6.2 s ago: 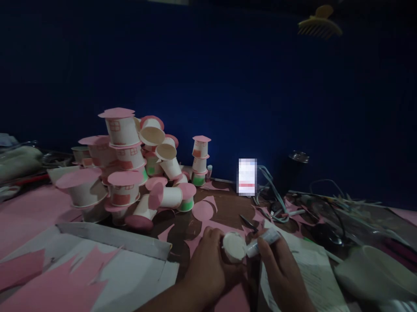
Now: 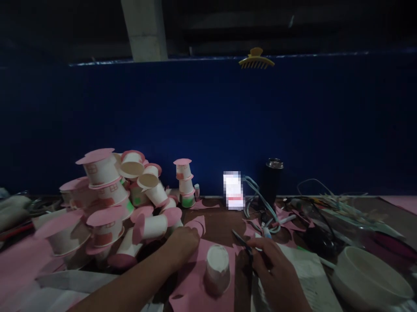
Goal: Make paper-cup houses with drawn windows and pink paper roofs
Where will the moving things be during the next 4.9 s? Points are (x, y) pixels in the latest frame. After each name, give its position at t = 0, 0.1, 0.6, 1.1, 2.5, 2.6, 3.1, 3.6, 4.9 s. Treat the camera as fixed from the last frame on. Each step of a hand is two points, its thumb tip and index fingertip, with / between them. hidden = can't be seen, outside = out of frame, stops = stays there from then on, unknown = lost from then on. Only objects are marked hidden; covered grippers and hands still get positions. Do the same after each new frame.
pink paper circle: (194, 229) (194, 228) (228, 244) (246, 247) (219, 297) (218, 304) (216, 306) (216, 302) (219, 303)
right hand: (254, 250)/(248, 246) (253, 249)/(248, 245) (253, 243)/(246, 250) (257, 251)/(250, 247) (231, 310)/outside outside (225, 301)/outside unknown

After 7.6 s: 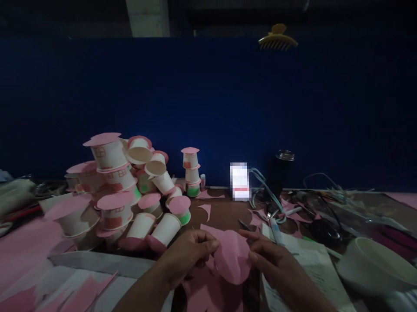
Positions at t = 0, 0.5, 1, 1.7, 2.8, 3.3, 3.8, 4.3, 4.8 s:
pink paper circle: (232, 257) (232, 247) stops
left hand: (221, 241)/(214, 251) (221, 234)/(216, 245) (220, 231)/(212, 242) (220, 233)/(213, 244) (223, 234)/(215, 245) (224, 234)/(215, 246) (225, 236)/(217, 246) (231, 253)/(220, 245) (230, 253)/(220, 244)
right hand: (247, 251)/(251, 266) (245, 240)/(248, 254) (241, 237)/(249, 255) (241, 238)/(249, 254) (240, 235)/(248, 253) (238, 239)/(247, 254) (238, 239)/(247, 255) (238, 238)/(245, 255) (232, 249)/(233, 244)

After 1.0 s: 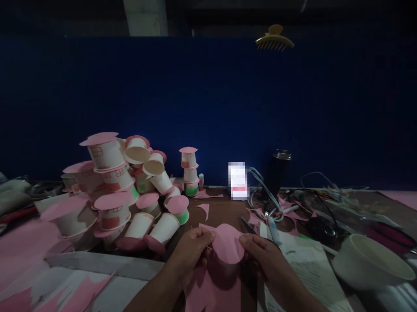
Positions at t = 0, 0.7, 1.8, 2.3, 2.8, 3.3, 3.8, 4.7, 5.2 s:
left hand: (217, 229)/(210, 241) (218, 232)/(211, 243) (221, 233)/(213, 244) (222, 233)/(213, 245) (223, 234)/(215, 244) (229, 251)/(218, 243) stops
right hand: (239, 235)/(246, 253) (239, 236)/(247, 252) (238, 233)/(245, 251) (236, 237)/(245, 252) (235, 237)/(245, 253) (236, 237)/(243, 253) (230, 248)/(231, 243) (221, 265)/(217, 233) (220, 265)/(217, 235)

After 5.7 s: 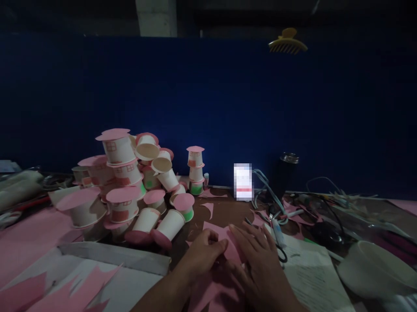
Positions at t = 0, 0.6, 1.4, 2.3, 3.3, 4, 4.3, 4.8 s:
left hand: (231, 237)/(220, 242) (219, 233)/(221, 217) (225, 240)/(232, 231) (230, 245)/(230, 224) (230, 245)/(233, 225) (232, 246)/(234, 230) (230, 244)/(233, 229) (228, 243)/(233, 229)
right hand: (230, 259)/(228, 229) (234, 257)/(239, 223) (237, 247)/(234, 227) (251, 241)/(251, 217) (239, 246)/(236, 223) (235, 247)/(233, 228) stops

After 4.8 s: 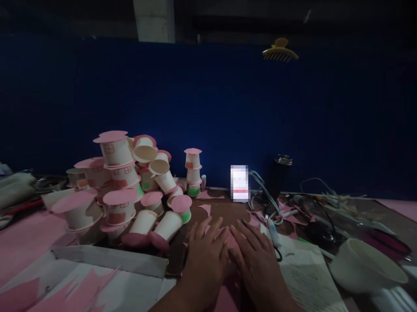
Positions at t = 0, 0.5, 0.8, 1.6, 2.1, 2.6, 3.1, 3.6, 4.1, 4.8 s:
white paper cup: hidden hidden hidden hidden (227, 265) (226, 248) (225, 231) (232, 249) (233, 251) (235, 255)
pink paper circle: (230, 241) (230, 241) (230, 242) (229, 240) (231, 243) (230, 244) (229, 244) (234, 249) (231, 231) (238, 240)
left hand: (225, 244)/(230, 230) (225, 243)/(230, 229) (225, 243)/(230, 229) (225, 244)/(227, 222) (232, 288)/(212, 217) unknown
right hand: (232, 249)/(230, 228) (232, 249)/(230, 228) (232, 249)/(230, 228) (236, 249)/(235, 225) (262, 236)/(260, 217) (261, 236)/(258, 219) (259, 239)/(255, 222) (249, 259)/(239, 224) (239, 265)/(235, 223) (237, 271)/(239, 228)

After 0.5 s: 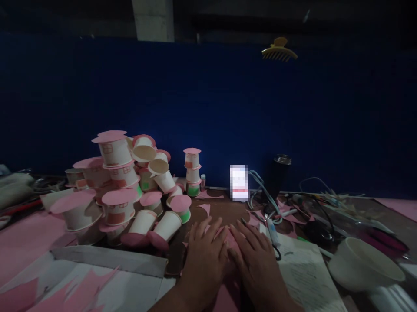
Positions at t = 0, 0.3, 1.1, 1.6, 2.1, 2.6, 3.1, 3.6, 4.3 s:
white paper cup: hidden hidden hidden (227, 264) (225, 247) (224, 231) (231, 248) (232, 251) (234, 255)
pink paper circle: (229, 241) (229, 241) (229, 240) (230, 243) (229, 243) (228, 243) (233, 248) (230, 230) (238, 239)
left hand: (225, 243)/(230, 229) (225, 243)/(230, 229) (225, 244)/(226, 221) (231, 288)/(211, 217) unknown
right hand: (231, 248)/(229, 228) (232, 248)/(229, 227) (236, 249)/(234, 225) (261, 236)/(259, 217) (260, 235)/(257, 218) (258, 238)/(254, 221) (248, 258)/(238, 223) (239, 264)/(234, 222) (236, 271)/(239, 228)

